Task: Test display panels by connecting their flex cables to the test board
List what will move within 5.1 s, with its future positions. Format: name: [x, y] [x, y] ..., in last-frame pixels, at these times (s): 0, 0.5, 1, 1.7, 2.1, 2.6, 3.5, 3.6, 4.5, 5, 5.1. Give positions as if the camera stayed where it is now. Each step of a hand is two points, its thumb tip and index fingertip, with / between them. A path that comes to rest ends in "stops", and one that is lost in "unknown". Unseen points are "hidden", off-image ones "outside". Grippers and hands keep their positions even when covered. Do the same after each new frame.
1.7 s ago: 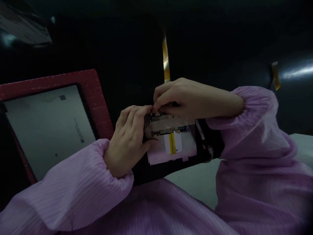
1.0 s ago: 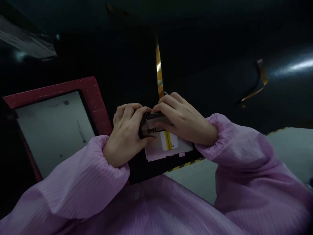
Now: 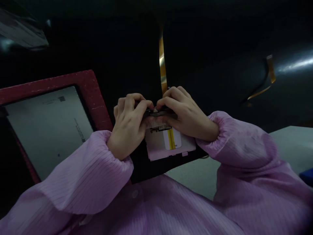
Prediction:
test board with yellow tape: [170, 133] [170, 134] [171, 133] [170, 133] [170, 132] [170, 133] [172, 133] [173, 134] [176, 141] [187, 161] [187, 161]
left hand: [149, 116]/[151, 109] [149, 115]/[152, 109] [149, 115]/[151, 108] [148, 114]/[151, 109] [148, 115]/[151, 110] [149, 115]/[152, 109] [148, 115]/[151, 108] [148, 115]/[151, 107] [196, 126]/[195, 122] [244, 197]/[259, 186] [259, 212]/[270, 195]
right hand: [156, 115]/[157, 109] [156, 116]/[157, 109] [157, 115]/[158, 110] [157, 114]/[156, 110] [156, 116]/[157, 109] [157, 114]/[156, 109] [156, 116]/[156, 109] [157, 116]/[159, 102] [206, 56]/[198, 64] [235, 173]/[223, 166] [240, 173]/[231, 171]

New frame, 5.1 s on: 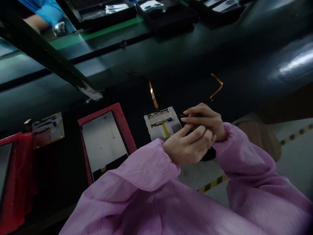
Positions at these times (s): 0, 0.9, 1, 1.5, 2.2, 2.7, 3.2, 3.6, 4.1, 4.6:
white ribbon cable: hidden [176, 105] [173, 107] [166, 114] [164, 114] [163, 113] [162, 115] [161, 115] [161, 116] [163, 116]
left hand: [208, 144]/[215, 136] [157, 118]/[155, 106] [156, 124]/[151, 113] [156, 126]/[154, 115] [156, 127]/[156, 117] [156, 127]/[153, 116] stops
right hand: [188, 124]/[181, 122] [163, 97]/[162, 95] [160, 101]/[159, 99] [156, 108]/[155, 108] [158, 111]/[157, 112] [158, 110]/[157, 111] [158, 110]/[156, 112] [157, 110]/[156, 112] [157, 112]/[155, 111] [157, 111]/[155, 109]

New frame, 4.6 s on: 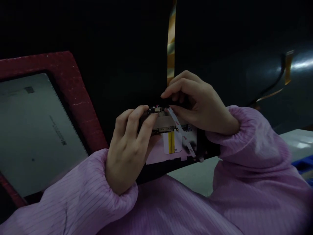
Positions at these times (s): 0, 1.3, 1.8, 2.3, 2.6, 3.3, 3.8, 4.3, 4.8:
test board with yellow tape: [171, 134] [171, 133] [163, 137] [163, 139] [163, 139] [159, 137] [139, 125] [134, 123] [131, 123]
white ribbon cable: [181, 129] [139, 136] stops
white USB cable: [204, 157] [204, 157] [202, 158] [201, 158] [200, 159] [199, 157] [195, 156] [199, 140] [184, 139]
left hand: [153, 132]/[155, 114] [156, 129]/[154, 104] [146, 134]/[140, 109] [147, 135]/[140, 109] [148, 134]/[141, 108] [156, 154]/[154, 131] [135, 143]/[133, 119] [129, 140]/[126, 117] [129, 142]/[123, 116]
right hand: [167, 106]/[163, 101] [192, 174]/[227, 145] [178, 170]/[203, 145] [189, 162]/[207, 144] [196, 161]/[206, 145] [200, 176]/[191, 161] [195, 175]/[183, 159] [198, 155]/[184, 145] [186, 148]/[182, 135]

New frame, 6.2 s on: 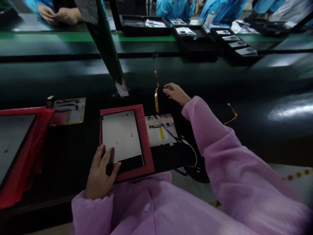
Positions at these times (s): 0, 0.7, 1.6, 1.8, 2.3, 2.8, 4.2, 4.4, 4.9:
test board with yellow tape: [161, 129] [161, 129] [161, 129] [161, 129] [161, 129] [164, 128] [177, 125] stops
long orange flex cable: [157, 89] [153, 76] [146, 111] [146, 109] [139, 111] [139, 111] [147, 113] [145, 115] [146, 120]
left hand: [118, 162]/[110, 148] [108, 161]/[105, 149] [114, 158]/[117, 145] [113, 158]/[117, 145] [132, 160]/[125, 145] [130, 163]/[117, 146] [132, 160]/[126, 145] [127, 159]/[123, 146] [124, 149]/[126, 150]
right hand: [163, 90]/[163, 88] [151, 69]/[149, 72] [136, 137]/[141, 139] [130, 140]/[137, 139] [172, 119]/[170, 104] [170, 128]/[167, 108] [133, 131]/[133, 133] [134, 135]/[133, 136] [127, 146]/[125, 141]

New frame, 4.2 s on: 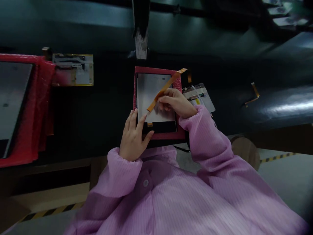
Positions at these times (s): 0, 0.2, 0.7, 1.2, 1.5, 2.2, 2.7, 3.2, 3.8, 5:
long orange flex cable: [172, 80] [171, 82] [173, 87] [178, 86] [173, 73] [184, 67] [189, 67] [184, 73] [183, 86] [184, 78]
left hand: [153, 130]/[145, 115] [150, 128]/[144, 115] [147, 117]/[149, 118] [146, 109]/[149, 111] [154, 130]/[147, 113] [153, 140]/[146, 121] [161, 128]/[154, 111] [165, 121]/[160, 105] [164, 121]/[161, 105] [170, 109]/[166, 101]
right hand: [156, 98]/[157, 101] [158, 103]/[157, 104] [155, 112]/[149, 108] [156, 110]/[153, 109] [161, 98]/[160, 102] [177, 78]/[177, 87] [180, 83]/[183, 86] [169, 106]/[168, 105] [166, 110]/[163, 110] [168, 109]/[167, 101]

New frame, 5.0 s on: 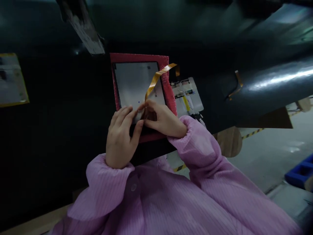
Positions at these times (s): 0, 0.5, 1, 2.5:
long orange flex cable: [156, 77] [156, 81] [152, 92] [163, 70]
display panel: [140, 95] [140, 95] [140, 95] [142, 108]
left hand: [142, 122]/[138, 111] [139, 141]/[138, 122] [137, 143]/[134, 124] [139, 135]/[121, 102]
right hand: [141, 121]/[139, 111] [141, 129]/[139, 116] [136, 129]/[138, 125] [147, 118]/[147, 114]

